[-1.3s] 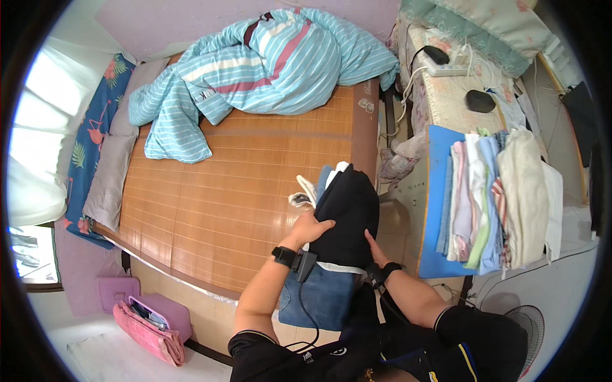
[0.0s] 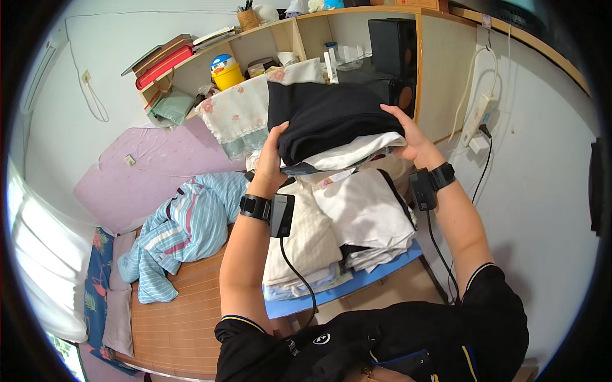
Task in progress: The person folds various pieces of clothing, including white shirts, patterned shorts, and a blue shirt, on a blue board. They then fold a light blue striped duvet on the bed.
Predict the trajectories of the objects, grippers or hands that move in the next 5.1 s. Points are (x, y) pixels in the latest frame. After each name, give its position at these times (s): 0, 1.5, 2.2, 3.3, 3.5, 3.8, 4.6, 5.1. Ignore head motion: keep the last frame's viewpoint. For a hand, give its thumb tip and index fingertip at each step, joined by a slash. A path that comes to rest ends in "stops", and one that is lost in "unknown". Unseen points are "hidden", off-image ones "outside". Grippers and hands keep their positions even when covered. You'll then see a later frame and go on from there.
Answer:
stack of folded clothes with black top: (333, 124) (355, 196) (364, 193) stops
stack of folded blue jeans: (249, 355) (249, 355) (249, 355) (263, 355) stops
left hand: (284, 125)/(301, 127) (362, 222)/(342, 194) (348, 255)/(327, 224) (249, 370)/(243, 371) (249, 365)/(247, 366) (249, 362)/(253, 364) (255, 364)/(248, 360) (250, 358)/(249, 359)
right hand: (384, 108)/(369, 117) (366, 223)/(371, 194) (367, 217)/(372, 196) (279, 363)/(291, 357) (276, 361)/(291, 353) (274, 358)/(288, 356) (279, 354)/(284, 353) (276, 354)/(284, 351)

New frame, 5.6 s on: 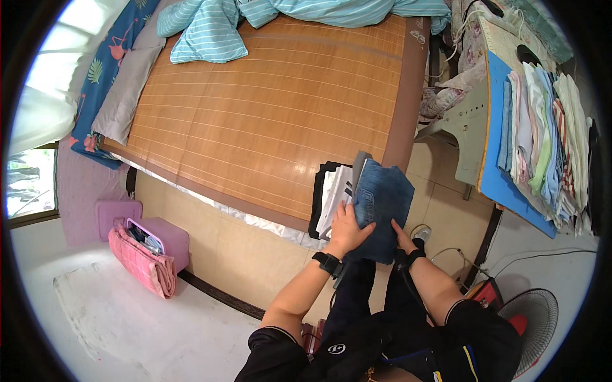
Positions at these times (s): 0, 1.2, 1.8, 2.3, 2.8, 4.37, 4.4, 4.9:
stack of folded blue jeans: (381, 207) (476, 198) hidden (584, 141) hidden (581, 185) stops
stack of folded shirts with pale lilac top: (331, 199) (331, 199) (331, 199) (331, 199) (331, 199) (350, 207) (351, 206) (359, 219)
left hand: (372, 225)/(348, 205) (425, 246)/(410, 202) unknown
right hand: (393, 219)/(382, 222) (506, 218)/(482, 184) unknown

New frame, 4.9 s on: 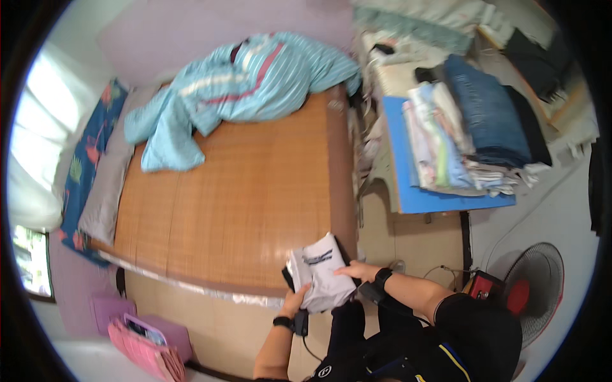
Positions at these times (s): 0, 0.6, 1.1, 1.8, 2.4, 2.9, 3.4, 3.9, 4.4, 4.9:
stack of folded shirts with pale lilac top: (319, 272) (471, 62) (486, 97) (502, 100) (509, 100) stops
left hand: (309, 284)/(305, 282) (435, 81)/(408, 69) (475, 97)/(445, 93) (489, 107)/(464, 85) (502, 141)/(501, 99) (438, 192)/(414, 178) (340, 280)/(331, 277) (227, 359)/(231, 356) (190, 348)/(196, 348) (138, 284)/(145, 287)
right hand: (335, 272)/(344, 270) (507, 87)/(488, 77) (507, 111)/(498, 119) (515, 114)/(517, 107) (517, 137)/(520, 119) (492, 197)/(490, 195) (395, 265)/(390, 269) (258, 338)/(262, 337) (285, 284)/(287, 286) (227, 258)/(228, 262)

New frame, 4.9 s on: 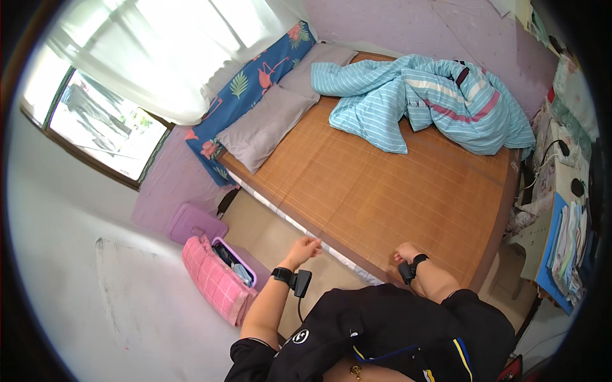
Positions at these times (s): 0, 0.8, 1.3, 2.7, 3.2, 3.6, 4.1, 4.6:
light blue striped duvet: (426, 100) (426, 100) (409, 111) (401, 108) (378, 126) (374, 129) (384, 133) (395, 119)
left hand: (319, 239)/(319, 244) (304, 188)/(304, 193) (295, 197)/(295, 203) (302, 165)/(309, 160) (228, 174)/(233, 171) (224, 167)/(229, 165) (245, 159)/(248, 157) (240, 161)/(240, 160)
right hand: (398, 250)/(396, 253) (360, 189)/(359, 193) (383, 152)/(397, 149) (335, 180)/(340, 176) (363, 190)/(367, 188) (336, 191)/(339, 195) (375, 181)/(384, 184) (395, 168)/(407, 167)

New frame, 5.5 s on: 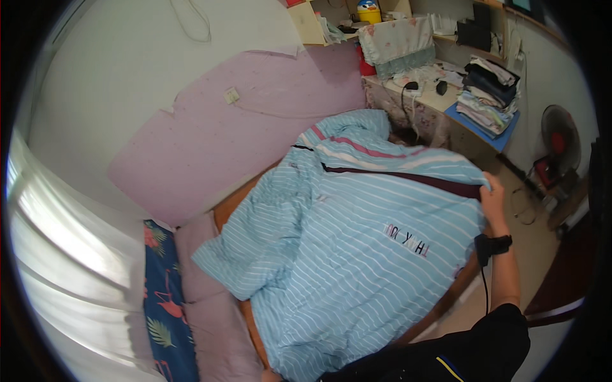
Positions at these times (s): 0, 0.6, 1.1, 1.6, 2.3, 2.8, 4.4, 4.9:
light blue striped duvet: (349, 234) (338, 266) (317, 281) (305, 285) (280, 285) (273, 282) (301, 275) (396, 279)
left hand: (276, 373)/(271, 370) outside outside outside (280, 365)/(271, 362) (283, 363)/(272, 361) (287, 361)/(277, 355) (363, 370)/(358, 357)
right hand: (482, 191)/(479, 179) (481, 320)/(487, 315) (447, 247)/(449, 241) (330, 321)/(333, 317) (283, 327)/(281, 325) (281, 339)/(280, 337) (367, 193)/(365, 188) (481, 253)/(483, 254)

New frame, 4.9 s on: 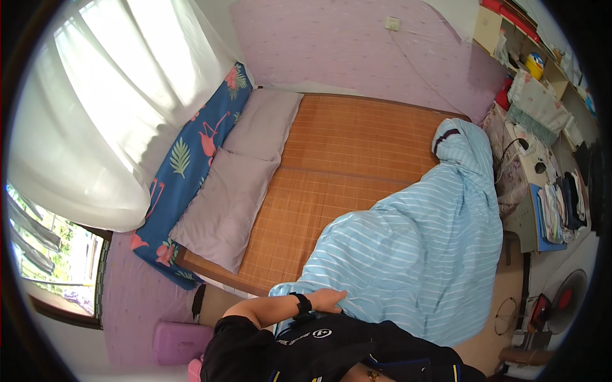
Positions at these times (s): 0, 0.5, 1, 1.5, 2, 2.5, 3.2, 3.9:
light blue striped duvet: (416, 258) (397, 235) (242, 164) (253, 170) (282, 191) (344, 208) (387, 211) (347, 199)
left hand: (339, 310)/(343, 294) (316, 283)/(317, 272) (179, 217)/(176, 214) (197, 212)/(187, 203) (172, 244)/(175, 243) (182, 199)/(185, 198) (293, 257)/(289, 248) (285, 282)/(280, 275)
right hand: (472, 303)/(472, 305) (493, 249)/(497, 253) (226, 112)/(235, 99) (287, 215)/(291, 208) (314, 279)/(315, 282) (370, 328)/(369, 332) (453, 300)/(448, 300) (375, 301)/(369, 304)

